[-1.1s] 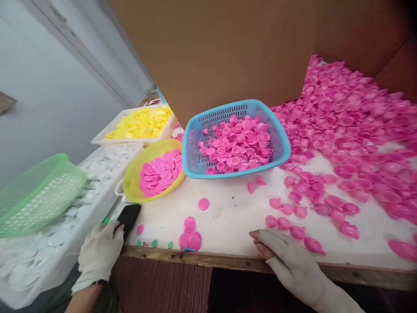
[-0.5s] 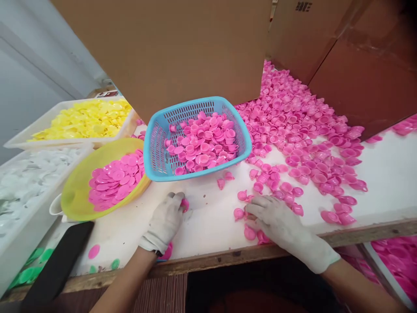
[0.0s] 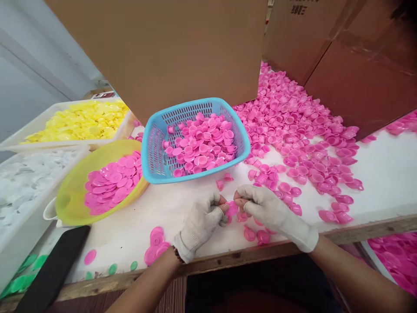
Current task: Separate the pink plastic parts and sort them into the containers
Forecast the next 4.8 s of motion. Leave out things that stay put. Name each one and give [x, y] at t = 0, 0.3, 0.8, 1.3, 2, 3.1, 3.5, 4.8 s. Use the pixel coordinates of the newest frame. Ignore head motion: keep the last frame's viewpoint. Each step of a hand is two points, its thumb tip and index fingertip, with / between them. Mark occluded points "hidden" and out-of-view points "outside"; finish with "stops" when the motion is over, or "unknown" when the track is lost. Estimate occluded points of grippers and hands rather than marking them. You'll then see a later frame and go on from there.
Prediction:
pink plastic disc: [231, 209] [226, 211] [223, 212] [224, 214] [206, 200] [223, 207] [230, 209] hidden
small pink plastic cup: [241, 214] [228, 219] [228, 220] [228, 222] [208, 201] [222, 210] [227, 213] hidden
pink plastic disc: [163, 250] [163, 250] [163, 250] [163, 250] [163, 250] [196, 252] [197, 251] [199, 249]
left hand: [230, 207]/[228, 207] [228, 210]/[223, 214] [228, 219]/[223, 214] [226, 220]/[222, 212] [204, 199]/[205, 194] [199, 210]/[206, 207] [219, 215]/[218, 211] [192, 247]/[196, 246]
right hand: [240, 204]/[239, 210] [233, 210]/[230, 217] [226, 215]/[223, 217] [228, 222]/[221, 219] [220, 222]/[211, 224] [206, 246]/[198, 250] [234, 207]/[236, 211] [238, 187]/[232, 180]

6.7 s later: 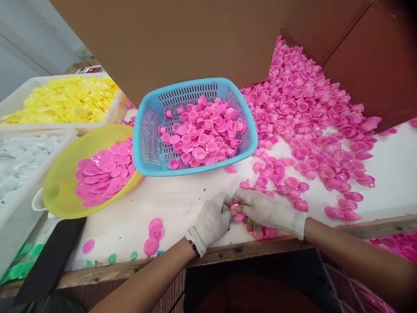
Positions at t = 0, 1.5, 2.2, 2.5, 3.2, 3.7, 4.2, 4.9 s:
pink plastic disc: [156, 232] [160, 236] [219, 215] [230, 217] [229, 220] hidden hidden hidden
small pink plastic cup: [257, 233] [232, 215] [234, 211] [233, 221] [234, 225] hidden hidden hidden
pink plastic disc: [156, 225] [156, 225] [156, 225] [156, 225] [156, 225] [163, 225] [213, 209] [219, 208]
small pink plastic cup: hidden hidden hidden hidden hidden hidden [226, 196] [227, 209]
left hand: [235, 211]/[233, 211] [155, 239]/[157, 233] [223, 215]/[225, 209] [232, 218]/[228, 216] [230, 226]/[227, 211] [162, 225]/[160, 225] [215, 210]/[210, 206] [219, 207]/[214, 205]
right hand: [236, 209]/[236, 211] [239, 214]/[233, 219] [240, 210]/[231, 201] [234, 218]/[232, 219] [232, 218]/[234, 221] [243, 179]/[238, 182] [234, 192]/[230, 195] [233, 205]/[227, 205]

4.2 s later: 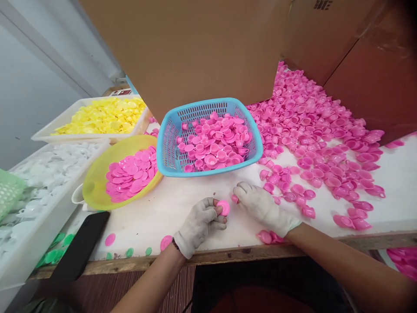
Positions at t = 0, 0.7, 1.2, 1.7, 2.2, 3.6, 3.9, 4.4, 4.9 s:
pink plastic disc: [223, 208] [229, 207] [232, 205] [232, 208] [229, 211] hidden hidden hidden hidden
small pink plastic cup: [235, 199] [236, 209] [234, 213] [234, 216] [234, 214] hidden hidden hidden hidden
pink plastic disc: [167, 243] [167, 243] [167, 243] [167, 243] [167, 243] [266, 230] [252, 209] [256, 218] [255, 215]
small pink plastic cup: [265, 237] [265, 237] [265, 237] [265, 237] [265, 237] [271, 237] [256, 219] [259, 225] [257, 216]
left hand: [225, 208]/[220, 206] [229, 205]/[224, 204] [236, 207]/[229, 207] [235, 213]/[230, 208] [193, 215]/[190, 216] [268, 236]/[266, 234] [257, 212]/[257, 214] [256, 222]/[254, 223] [253, 210]/[251, 213]
right hand: [242, 195]/[239, 198] [242, 205]/[236, 205] [234, 210]/[233, 206] [228, 210]/[232, 210] [232, 206]/[231, 207] [274, 230]/[277, 238] [262, 211]/[262, 218] [264, 222]/[263, 229] [261, 210]/[261, 218]

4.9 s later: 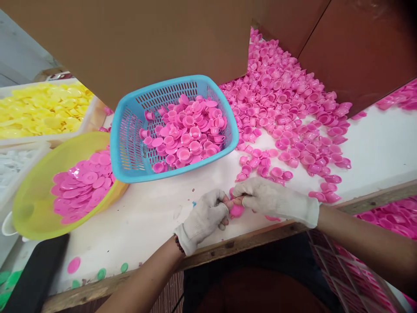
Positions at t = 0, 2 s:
pink plastic disc: [236, 209] [132, 113]
small pink plastic cup: [237, 211] [128, 114]
left hand: [233, 205]/[231, 208] [139, 124]/[122, 106]
right hand: [241, 203]/[241, 211] [220, 225]/[211, 219]

